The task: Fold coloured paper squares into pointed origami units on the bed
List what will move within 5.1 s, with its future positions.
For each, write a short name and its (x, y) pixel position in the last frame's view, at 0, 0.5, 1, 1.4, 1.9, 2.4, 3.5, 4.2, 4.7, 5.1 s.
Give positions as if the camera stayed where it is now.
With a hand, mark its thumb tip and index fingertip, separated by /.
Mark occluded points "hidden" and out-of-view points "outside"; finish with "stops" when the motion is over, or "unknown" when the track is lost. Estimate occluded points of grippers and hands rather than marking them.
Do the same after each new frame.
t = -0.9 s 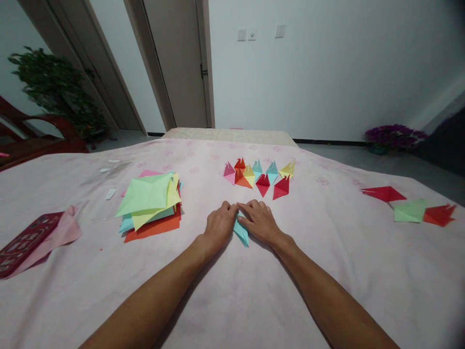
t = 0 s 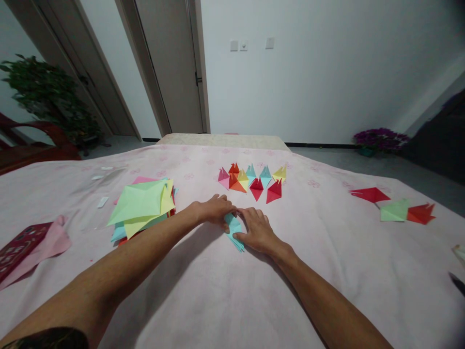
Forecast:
light blue folded paper: (234, 231) (235, 215) (226, 228) (224, 238) (223, 238) (222, 236) (222, 238) (223, 237) (220, 206) (214, 209)
left hand: (230, 232)/(235, 219) (228, 216)/(224, 215) (221, 222)/(222, 225) (212, 236)/(222, 233) (219, 244)/(218, 239) (216, 235)/(212, 236) (218, 246)/(222, 223) (220, 238)/(212, 230) (222, 211)/(220, 211) (213, 212)/(210, 214)
right hand: (237, 234)/(237, 213) (239, 220)/(239, 216) (232, 235)/(232, 240) (246, 237)/(227, 233) (231, 235)/(224, 234) (228, 229)/(230, 230) (227, 240)/(229, 229) (228, 238)/(231, 230) (225, 215)/(225, 207) (227, 212)/(228, 205)

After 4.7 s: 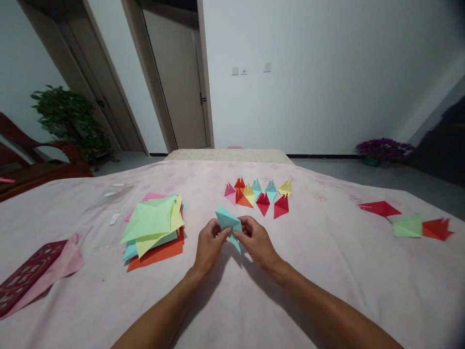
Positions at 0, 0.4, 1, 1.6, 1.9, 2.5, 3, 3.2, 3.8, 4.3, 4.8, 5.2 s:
light blue folded paper: (230, 224) (224, 227) (227, 226) (235, 228) (235, 229) (233, 230) (228, 232) (231, 231) (231, 234) (231, 232) (232, 234) (234, 238)
left hand: (232, 230)/(229, 228) (223, 230)/(220, 232) (227, 232)/(223, 234) (227, 233)/(231, 233) (230, 235)/(232, 233) (229, 235)/(229, 234) (228, 233)/(223, 235) (227, 232)/(225, 235) (229, 233)/(227, 233) (228, 232)/(225, 232) (228, 233)/(225, 226) (230, 234)/(231, 235)
right hand: (235, 233)/(235, 225) (237, 230)/(237, 223) (237, 231)/(240, 237) (237, 228)/(236, 232) (236, 228)/(236, 232) (235, 229)/(234, 232) (232, 233)/(229, 234) (231, 232)/(232, 234) (232, 234)/(231, 232) (232, 234)/(233, 236) (234, 234)/(235, 239) (234, 233)/(236, 233)

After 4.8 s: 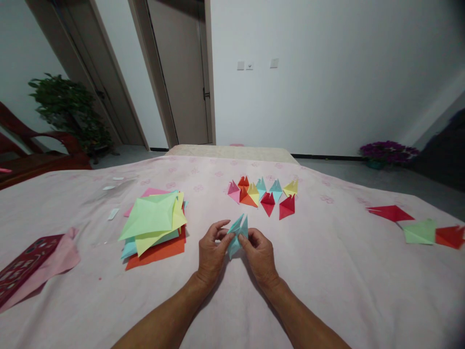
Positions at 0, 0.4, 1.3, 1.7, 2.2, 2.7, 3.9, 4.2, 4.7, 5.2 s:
light blue folded paper: (238, 235) (240, 240) (245, 246) (238, 240) (235, 236) (235, 237) (240, 234) (237, 235) (246, 246) (245, 248)
left hand: (233, 233)/(229, 226) (235, 235)/(236, 236) (241, 237)/(238, 244) (236, 231)/(234, 237) (232, 228)/(229, 238) (232, 227)/(231, 238) (231, 231)/(233, 226) (245, 250)/(246, 237) (242, 266)/(242, 238) (240, 254)/(242, 250)
right hand: (240, 235)/(240, 240) (240, 234)/(242, 234) (254, 220)/(249, 219) (241, 228)/(241, 235) (250, 231)/(243, 226) (247, 239)/(239, 232) (246, 237)/(245, 238) (245, 249)/(242, 246) (259, 245)/(248, 244) (257, 247)/(244, 241)

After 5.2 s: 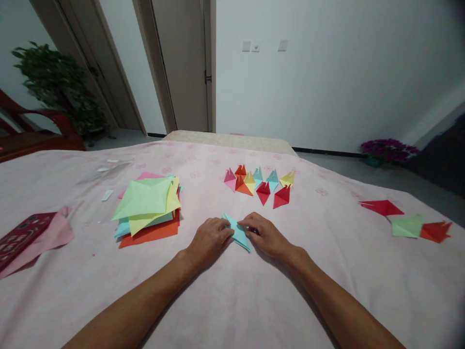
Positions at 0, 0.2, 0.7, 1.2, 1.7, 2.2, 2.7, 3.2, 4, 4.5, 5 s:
light blue folded paper: (238, 233) (236, 231) (235, 228) (236, 230) (235, 231) (235, 232) (238, 235) (236, 233) (238, 225) (243, 222) (244, 222)
left hand: (232, 237)/(234, 234) (231, 236)/(231, 238) (231, 231)/(227, 235) (229, 230)/(226, 233) (224, 226)/(223, 231) (226, 227)/(224, 224) (229, 228)/(236, 220) (228, 228)/(230, 215) (231, 226)/(226, 224) (239, 226)/(233, 228) (240, 226)/(235, 228)
right hand: (250, 233)/(237, 226) (248, 231)/(237, 228) (244, 225)/(238, 226) (240, 230)/(239, 226) (241, 228)/(238, 224) (239, 223)/(241, 224) (239, 223)/(244, 222) (242, 226)/(248, 227) (255, 215)/(253, 210) (244, 222)/(252, 205) unknown

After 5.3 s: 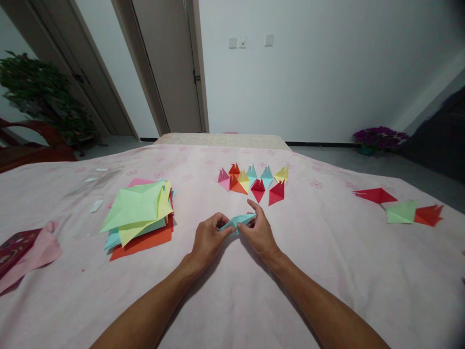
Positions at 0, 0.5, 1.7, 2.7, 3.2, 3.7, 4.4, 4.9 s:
light blue folded paper: (237, 223) (238, 224) (228, 225) stops
left hand: (234, 227)/(229, 229) (229, 220)/(229, 220) (224, 231)/(223, 226) (221, 237)/(230, 223) (222, 236)/(229, 223) (223, 236)/(231, 226) (224, 236)/(231, 225) (225, 244)/(235, 231)
right hand: (240, 224)/(248, 201) (241, 224)/(239, 204) (236, 226)/(235, 207) (236, 224)/(229, 222) (236, 222)/(231, 216) (234, 219)/(227, 214) (231, 221)/(224, 218) (242, 222)/(237, 220)

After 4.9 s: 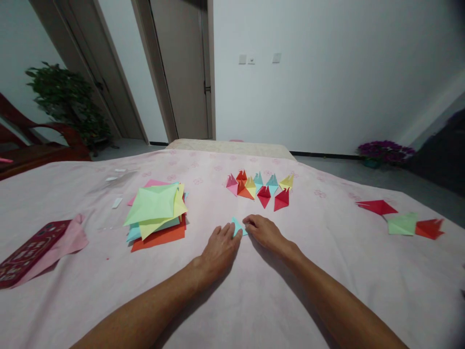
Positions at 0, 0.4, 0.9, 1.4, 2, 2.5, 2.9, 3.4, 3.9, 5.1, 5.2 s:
light blue folded paper: (238, 228) (235, 229) (242, 224) (241, 226) (242, 232) (241, 232) (241, 233) (240, 235) (242, 236) stops
left hand: (234, 244)/(243, 232) (226, 243)/(230, 230) (239, 227)/(242, 224) (238, 227)/(238, 220) (244, 231)/(244, 222) (241, 235)/(241, 218) (238, 233)/(235, 212) (235, 226)/(234, 227) (236, 227)/(236, 228) (239, 222)/(237, 224) (240, 222)/(238, 224)
right hand: (249, 225)/(244, 223) (245, 234)/(246, 233) (250, 228)/(250, 228) (251, 227)/(249, 225) (247, 226)/(247, 228) (246, 231)/(246, 230) (246, 231)/(246, 226) (242, 224)/(241, 224) stops

